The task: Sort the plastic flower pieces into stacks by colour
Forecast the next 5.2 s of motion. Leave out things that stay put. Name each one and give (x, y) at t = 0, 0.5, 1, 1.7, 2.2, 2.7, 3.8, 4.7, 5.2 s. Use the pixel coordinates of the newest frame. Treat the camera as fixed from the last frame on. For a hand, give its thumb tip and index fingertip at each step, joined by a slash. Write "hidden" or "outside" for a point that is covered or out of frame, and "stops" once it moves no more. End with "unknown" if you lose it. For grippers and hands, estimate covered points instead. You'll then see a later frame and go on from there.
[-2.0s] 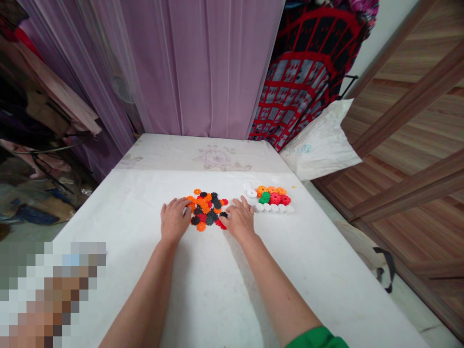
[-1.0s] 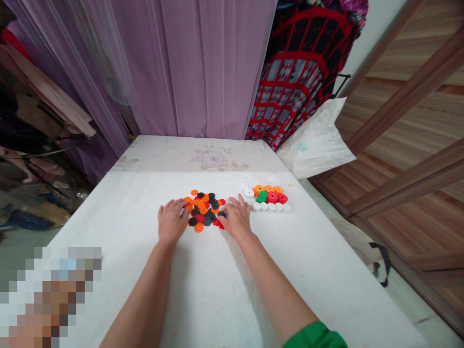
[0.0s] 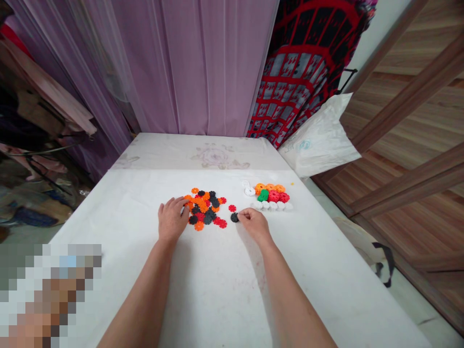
black plastic flower piece: (207, 219) (207, 219) (207, 219) (207, 219) (209, 214) (220, 216) (236, 216) (235, 218) hidden
black plastic flower piece: (193, 219) (193, 219) (193, 219) (193, 219) (193, 219) (193, 219) (193, 219) (191, 219) (216, 221)
left hand: (187, 206)/(189, 202) (186, 206)/(190, 201) (186, 206)/(189, 201) (206, 224)/(207, 218) (207, 211)/(206, 213) (219, 213)/(215, 218) (181, 203)/(182, 200) (189, 217)/(190, 219) (217, 217)/(211, 223)
right hand: (240, 216)/(238, 218) (232, 222)/(233, 210) (234, 221)/(233, 216) (240, 215)/(237, 213) (240, 214)/(237, 213) (221, 223)/(222, 210) (237, 220)/(237, 215) (240, 217)/(239, 213) (217, 225)/(218, 214)

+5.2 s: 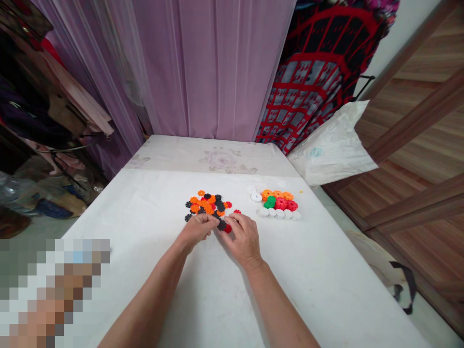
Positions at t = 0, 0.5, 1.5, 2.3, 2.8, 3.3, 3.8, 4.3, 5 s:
black plastic flower piece: (221, 224) (238, 221) (241, 222) (239, 223) (239, 223) hidden hidden hidden hidden
black plastic flower piece: (188, 217) (188, 217) (188, 217) (188, 216) (206, 220) (226, 225) (243, 221) stops
left hand: (222, 220)/(215, 226) (213, 211)/(210, 215) (180, 208)/(181, 207) (186, 219)/(186, 216) (217, 218)/(211, 220) (224, 223)/(218, 225) (181, 203)/(179, 204) (183, 204)/(180, 205) (210, 219)/(211, 213)
right hand: (222, 229)/(223, 218) (236, 223)/(237, 216) (241, 226)/(242, 218) (243, 224)/(243, 217) (231, 226)/(234, 215) (227, 230)/(226, 221) (246, 224)/(246, 219) (242, 226)/(243, 220) (241, 226)/(242, 220)

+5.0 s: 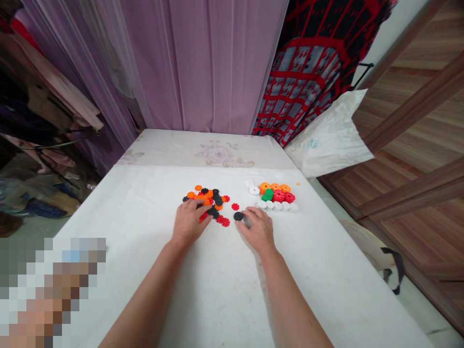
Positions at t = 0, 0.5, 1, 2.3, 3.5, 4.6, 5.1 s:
black plastic flower piece: (212, 212) (210, 209) (225, 217) (239, 216) (239, 214) hidden hidden
black plastic flower piece: (215, 215) (215, 215) (215, 215) (215, 215) (225, 218) (238, 216) (238, 217)
left hand: (208, 214)/(209, 208) (209, 211)/(212, 210) (224, 217)/(221, 224) (203, 209)/(206, 209) (221, 218)/(221, 218) (204, 207)/(206, 208) (202, 207)/(205, 208)
right hand: (240, 221)/(241, 214) (242, 218)/(243, 212) (226, 222)/(227, 210) (240, 219)/(240, 214) (229, 220)/(227, 219) (244, 215)/(242, 218) (243, 215)/(243, 211)

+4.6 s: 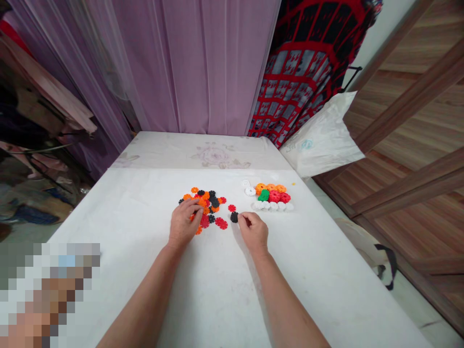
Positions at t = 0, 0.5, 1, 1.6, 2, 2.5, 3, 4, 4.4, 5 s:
black plastic flower piece: (211, 218) (211, 218) (211, 218) (211, 218) (211, 218) (211, 218) (211, 219) (227, 212) (237, 216) (236, 216)
left hand: (201, 209)/(203, 210) (198, 208)/(201, 209) (198, 209)/(201, 210) (198, 208)/(201, 209) (190, 206)/(193, 205) (181, 206)/(183, 201) (181, 207)/(185, 204) stops
right hand: (241, 215)/(239, 218) (239, 216)/(240, 212) (234, 219)/(233, 209) (235, 219)/(234, 211) (235, 219)/(233, 210) (219, 222)/(215, 218) (213, 224)/(213, 217) (227, 216)/(228, 212) (238, 216)/(238, 215) (238, 218)/(238, 215)

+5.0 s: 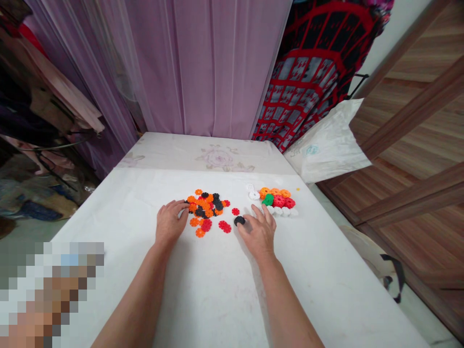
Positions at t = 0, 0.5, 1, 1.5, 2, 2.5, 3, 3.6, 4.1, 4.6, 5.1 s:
black plastic flower piece: (201, 212) (201, 212) (201, 213) (208, 217) (208, 216) (244, 214) (243, 216) (242, 219) stops
right hand: (242, 222)/(242, 219) (234, 221)/(233, 215) (202, 220)/(201, 214) (211, 222)/(209, 218) (209, 221)/(207, 219) (250, 212)/(247, 214) (250, 215)/(248, 217) (248, 216)/(246, 221) (247, 217)/(243, 217) (259, 220)/(256, 218) (268, 220)/(265, 218)

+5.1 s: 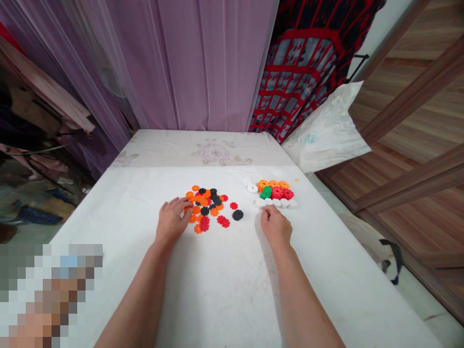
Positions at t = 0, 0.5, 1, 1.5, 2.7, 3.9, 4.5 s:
right hand: (267, 213)/(264, 211) (265, 213)/(262, 213) (258, 213)/(255, 209) (262, 204)/(261, 199) (245, 214)/(242, 208) (238, 219)/(238, 212) (239, 220)/(238, 214)

